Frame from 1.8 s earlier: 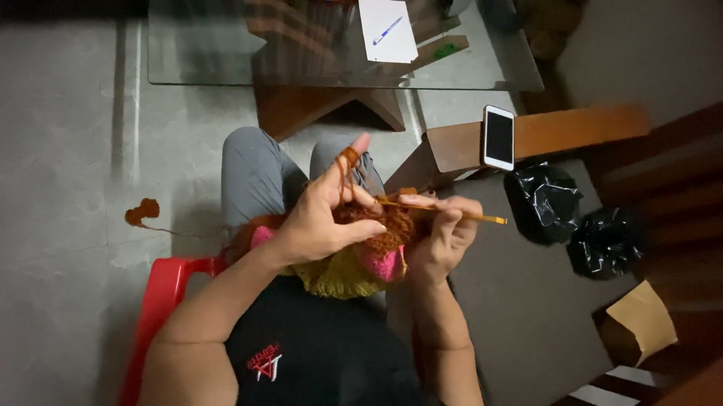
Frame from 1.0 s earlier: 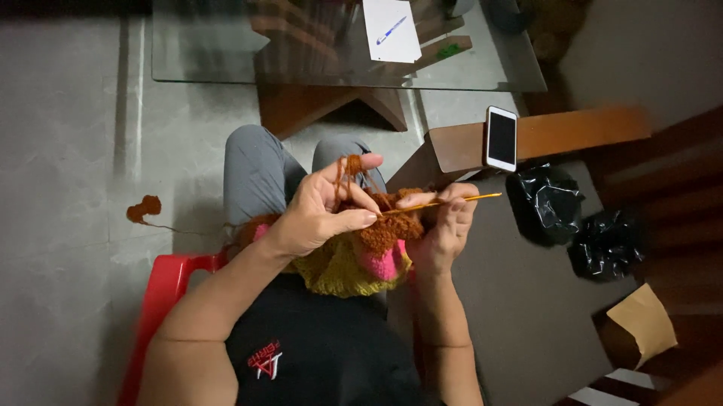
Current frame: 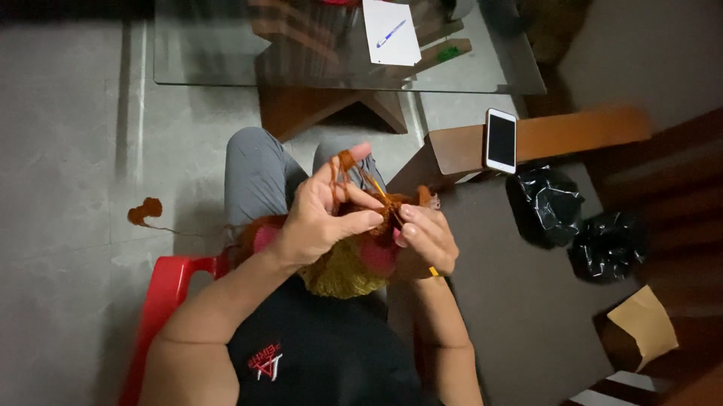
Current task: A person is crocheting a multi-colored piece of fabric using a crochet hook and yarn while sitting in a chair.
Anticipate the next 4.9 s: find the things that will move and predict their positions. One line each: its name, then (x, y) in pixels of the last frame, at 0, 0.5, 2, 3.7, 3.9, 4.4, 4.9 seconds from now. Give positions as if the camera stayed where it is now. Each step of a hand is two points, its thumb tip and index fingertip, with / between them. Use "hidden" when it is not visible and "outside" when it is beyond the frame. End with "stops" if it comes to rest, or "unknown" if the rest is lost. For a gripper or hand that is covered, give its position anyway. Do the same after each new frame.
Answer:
gold crochet hook: (401, 223) (448, 231) (470, 202) (347, 135) (311, 137) (309, 153) (347, 189)
brown, pink and yellow crocheted fabric: (345, 257) (349, 255) (347, 236) (310, 219) (287, 220) (283, 233) (316, 246)
brown yarn strand: (343, 165) (352, 177) (304, 149) (50, 193) (237, 197) (170, 210) (280, 156)
left hand: (383, 220)/(373, 151) (385, 222)/(386, 176) (293, 155)/(301, 144) (42, 194)/(36, 195) (16, 172)/(22, 177) (264, 209)/(267, 175) (295, 201)/(282, 133)
right hand: (392, 236)/(399, 232) (461, 242)/(447, 231) (490, 195)/(479, 197) (345, 128)/(352, 128) (312, 131)/(315, 127) (313, 137)/(316, 144) (353, 173)/(353, 174)

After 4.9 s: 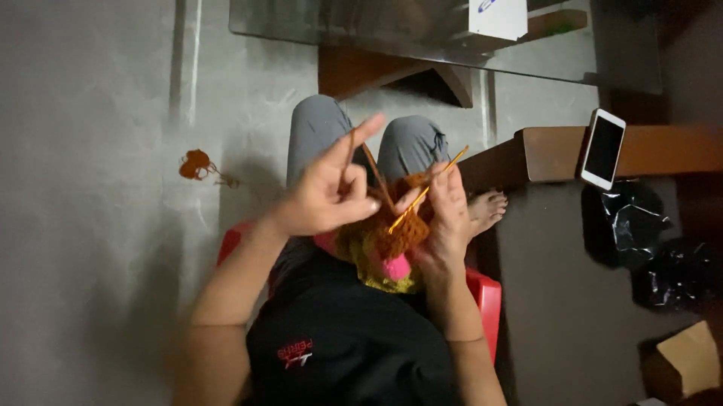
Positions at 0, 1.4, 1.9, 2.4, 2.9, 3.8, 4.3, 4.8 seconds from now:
gold crochet hook: (427, 189) (446, 235) (420, 229) (481, 240) (445, 233) (432, 230) (443, 241) (471, 227)
brown, pink and yellow crocheted fabric: (384, 246) (411, 250) (410, 255) stops
brown yarn strand: (364, 147) (361, 158) (360, 166) (376, 159) (379, 168) (366, 157) (378, 165) (375, 174)
left hand: (371, 198)/(372, 121) (416, 230)/(360, 137) (409, 231)/(356, 143) (402, 240)/(388, 146) (413, 241)/(396, 155) (401, 230)/(392, 165) (398, 231)/(396, 157) (393, 235)/(400, 168)
right hand: (438, 173)/(435, 172) (426, 224)/(446, 230) (418, 249)/(412, 236) (477, 238)/(468, 238) (441, 224)/(475, 216) (422, 243)/(415, 218) (431, 239)/(424, 224) (483, 228)/(462, 223)

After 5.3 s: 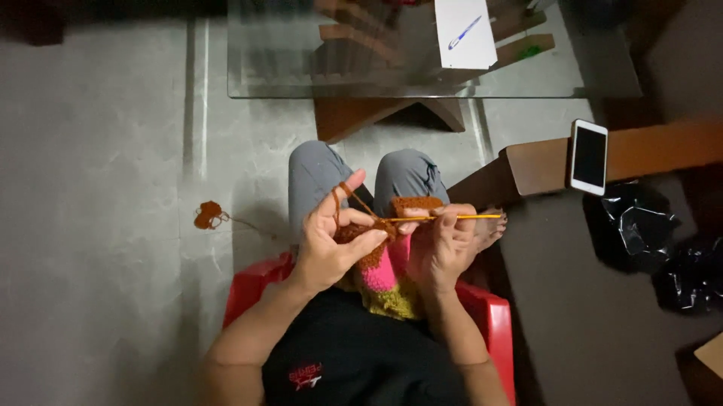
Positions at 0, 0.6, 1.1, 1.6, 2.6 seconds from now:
gold crochet hook: (441, 218) (444, 224) (437, 218) (451, 232) hidden
brown, pink and yellow crocheted fabric: (386, 265) (388, 272) (385, 272) (384, 277) (393, 251)
brown yarn strand: (342, 188) (356, 200) (346, 186) (349, 200) (280, 211)
left hand: (384, 238)/(363, 175) (375, 249)/(380, 188) (382, 246)/(367, 174) (364, 252)/(375, 186) (278, 213)/(289, 196)
right hand: (448, 215)/(437, 217) (457, 219)/(441, 219) (449, 218)/(437, 214) (459, 234)/(444, 227) (385, 289)/(360, 275)

